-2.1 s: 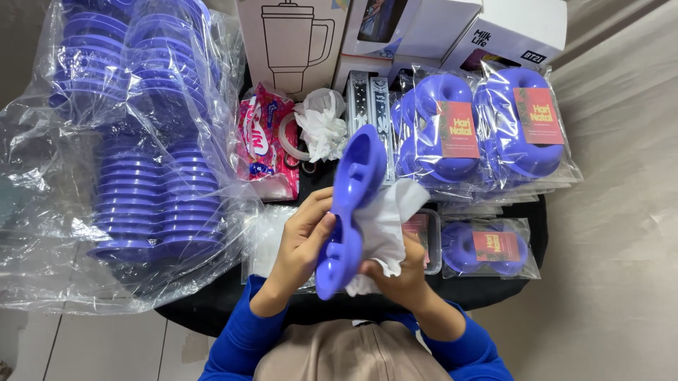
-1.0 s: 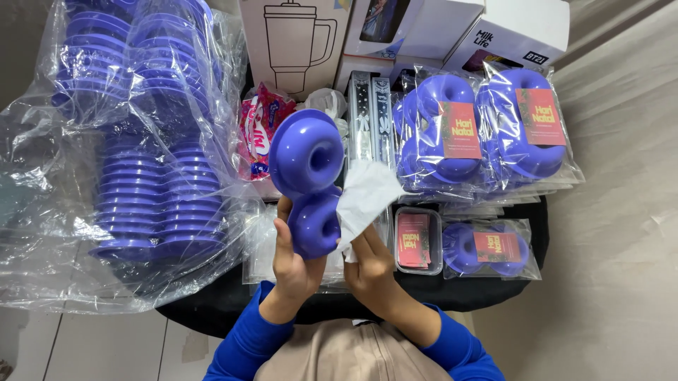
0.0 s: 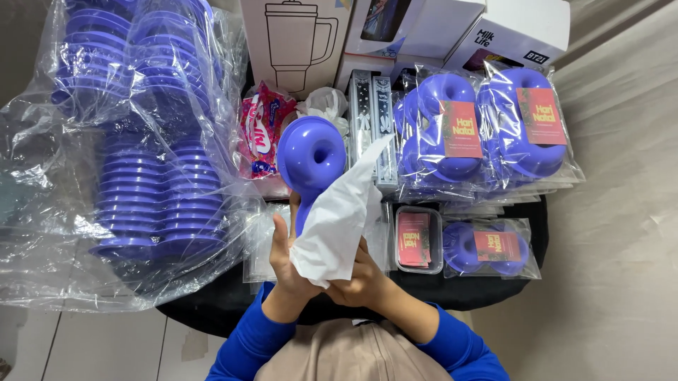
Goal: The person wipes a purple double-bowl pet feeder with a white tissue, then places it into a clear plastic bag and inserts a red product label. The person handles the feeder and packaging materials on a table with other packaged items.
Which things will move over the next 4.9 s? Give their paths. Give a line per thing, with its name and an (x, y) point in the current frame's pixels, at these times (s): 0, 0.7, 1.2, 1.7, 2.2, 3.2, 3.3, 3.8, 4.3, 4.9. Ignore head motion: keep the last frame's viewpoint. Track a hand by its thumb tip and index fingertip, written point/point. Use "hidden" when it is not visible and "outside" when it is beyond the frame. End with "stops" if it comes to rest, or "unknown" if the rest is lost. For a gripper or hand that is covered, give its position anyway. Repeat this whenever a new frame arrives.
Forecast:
purple double-bowl pet feeder: (314, 188) (320, 192) (306, 189) (345, 230) (351, 248) (346, 241) (341, 235) (344, 255) (322, 213) (335, 210)
white tissue: (339, 222) (368, 206) (357, 204) (375, 182) (371, 181) (376, 176) (386, 171) (352, 165) (352, 230) (359, 224)
left hand: (272, 216)/(299, 182) (294, 218)/(306, 196) (286, 215)/(296, 190) (321, 236)/(335, 200) (345, 265)/(362, 219) (329, 253)/(346, 209) (315, 245)/(339, 205) (334, 257)/(350, 212) (294, 240)/(309, 196) (305, 225)/(315, 192)
right hand: (320, 281)/(319, 271) (352, 237)/(340, 222) (323, 254)/(326, 231) (365, 248)/(352, 218) (362, 220)/(343, 198) (387, 191)/(379, 182) (402, 175)/(399, 179) (353, 236)/(357, 222) (352, 224)/(357, 232) (335, 248)/(338, 240)

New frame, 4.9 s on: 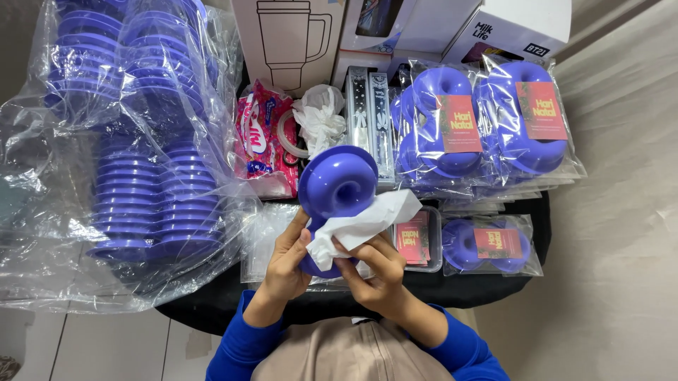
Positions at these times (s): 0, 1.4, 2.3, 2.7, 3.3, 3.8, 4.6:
purple double-bowl pet feeder: (333, 212) (339, 223) (340, 239) (339, 235) (328, 235) (332, 247) (316, 229)
white tissue: (356, 228) (395, 193) (375, 209) (372, 195) (369, 226) (435, 175) (362, 204)
left hand: (303, 227)/(312, 194) (305, 229)/(317, 206) (315, 244)/(325, 216) (359, 260)/(319, 206) (337, 247)/(299, 199) (348, 264)/(314, 206) (333, 241)/(282, 198)
right hand: (332, 252)/(335, 244) (400, 208)/(393, 213) (389, 208)/(384, 180) (375, 195)/(371, 186) (357, 242)/(370, 236) (437, 187)/(476, 174) (365, 230)/(359, 227)

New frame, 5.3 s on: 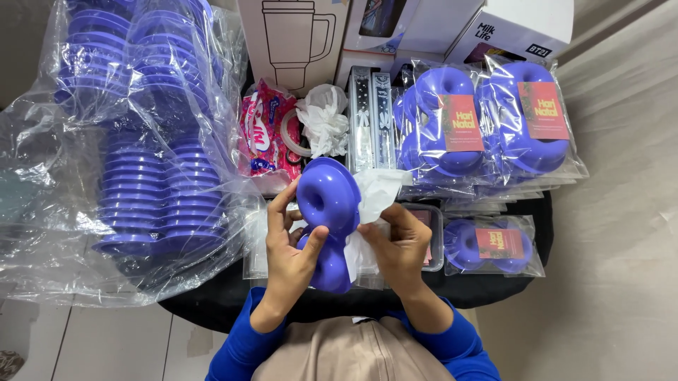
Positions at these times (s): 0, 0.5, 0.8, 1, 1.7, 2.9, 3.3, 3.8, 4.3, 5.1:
purple double-bowl pet feeder: (328, 225) (327, 225) (338, 237) (325, 228) (326, 256) (335, 245) (331, 251) (314, 227) (294, 218) (317, 222)
white tissue: (375, 201) (376, 215) (376, 187) (371, 201) (350, 221) (355, 215) (373, 219) (362, 239) (357, 251) (335, 229)
left hand: (329, 229)/(293, 185) (325, 225)/(284, 187) (336, 234)/(310, 193) (315, 227)/(282, 188) (323, 284)/(317, 182) (305, 222)/(324, 187) (310, 225)/(331, 194) (298, 232)/(316, 196) (278, 224)/(287, 182) (284, 222)/(287, 176)
right hand: (365, 226)/(369, 221) (362, 206)/(371, 210) (370, 188)/(374, 186) (352, 204)/(362, 196) (343, 236)/(355, 228) (361, 226)/(357, 234) (384, 220)/(376, 227) (351, 242)/(349, 244) (367, 222)/(351, 220) (345, 248)/(330, 228)

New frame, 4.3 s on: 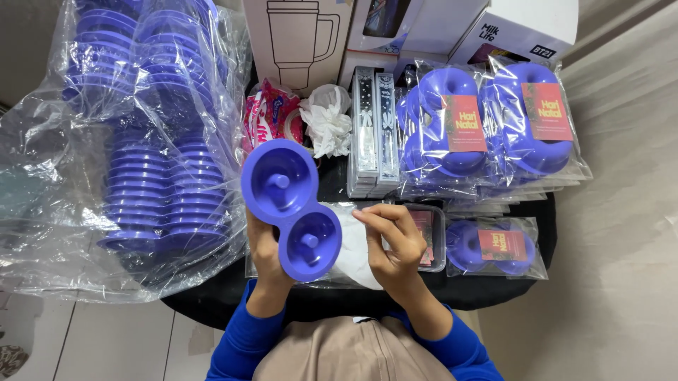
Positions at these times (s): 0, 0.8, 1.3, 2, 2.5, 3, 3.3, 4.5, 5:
purple double-bowl pet feeder: (293, 212) (316, 216) (308, 219) (334, 244) (336, 252) (330, 237) (329, 236) (323, 226) (323, 226)
white tissue: (356, 246) (332, 223) (347, 201) (378, 167) (351, 181) (349, 197) (350, 209) (373, 217) (337, 140)
left hand: (277, 218)/(288, 176) (284, 215)/(287, 170) (289, 207)/(303, 170) (311, 213)/(332, 186) (316, 219)/(337, 195) (315, 215)/(330, 182) (323, 222)/(328, 185) (356, 256)/(334, 207) (328, 153)/(345, 138)
right hand: (366, 217)/(351, 215) (344, 243)/(329, 222) (368, 211)/(348, 213) (391, 177)/(376, 176) (355, 197)/(331, 196) (341, 211)/(333, 207) (337, 218)/(345, 208) (385, 227)/(384, 223) (396, 245)/(377, 229)

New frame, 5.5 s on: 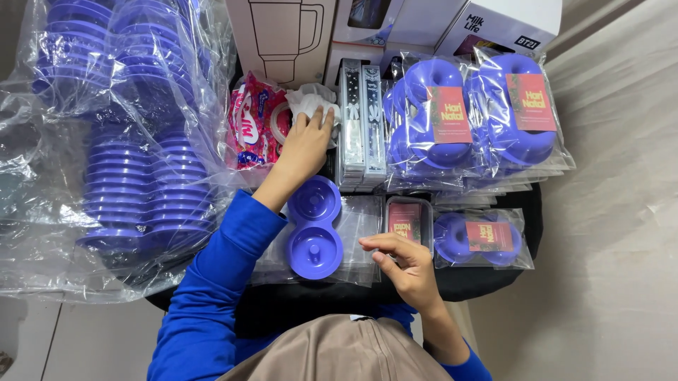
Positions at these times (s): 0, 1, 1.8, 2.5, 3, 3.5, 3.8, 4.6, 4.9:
small clear plastic bag: (309, 239) (298, 239) (218, 236) (235, 213) (316, 205) (334, 237) (342, 239) (333, 236) (350, 220)
left hand: (316, 142)/(331, 110) (281, 247)/(250, 224) (168, 236)/(172, 223) (149, 197)/(168, 185) (326, 326)/(331, 305) (337, 228)/(343, 210) (340, 223)/(339, 222) (327, 218)/(332, 230) (340, 242)/(336, 254)
right hand: (373, 252)/(363, 244) (334, 255)/(341, 232) (356, 238)/(355, 217) (325, 231)/(329, 181) (340, 215)/(364, 164) (354, 229)/(355, 218) (357, 221)/(358, 213) (369, 231)/(365, 227) (398, 196)/(373, 158)

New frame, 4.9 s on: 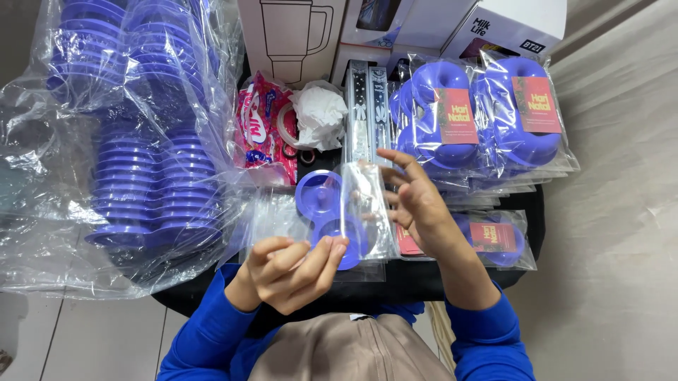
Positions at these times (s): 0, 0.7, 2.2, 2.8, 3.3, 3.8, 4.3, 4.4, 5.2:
small clear plastic bag: (358, 212) (350, 254) (308, 255) (311, 252) (312, 247) (311, 246) (310, 245) (310, 243) (334, 226)
left hand: (346, 237)/(342, 248) (348, 227)/(341, 228) (335, 204)/(337, 215) (329, 201)/(334, 211) (323, 198)/(329, 206) (322, 194)/(327, 203) (315, 191)/(317, 200) (313, 191)/(316, 198) (309, 203)/(314, 203)
right hand: (403, 191)/(377, 155) (360, 223)/(364, 211) (366, 231)/(364, 244) (365, 224)/(357, 234) (372, 230)/(368, 244) (363, 227)/(348, 238) (367, 232)/(363, 239) (369, 232)/(365, 239) (378, 203)/(386, 210)

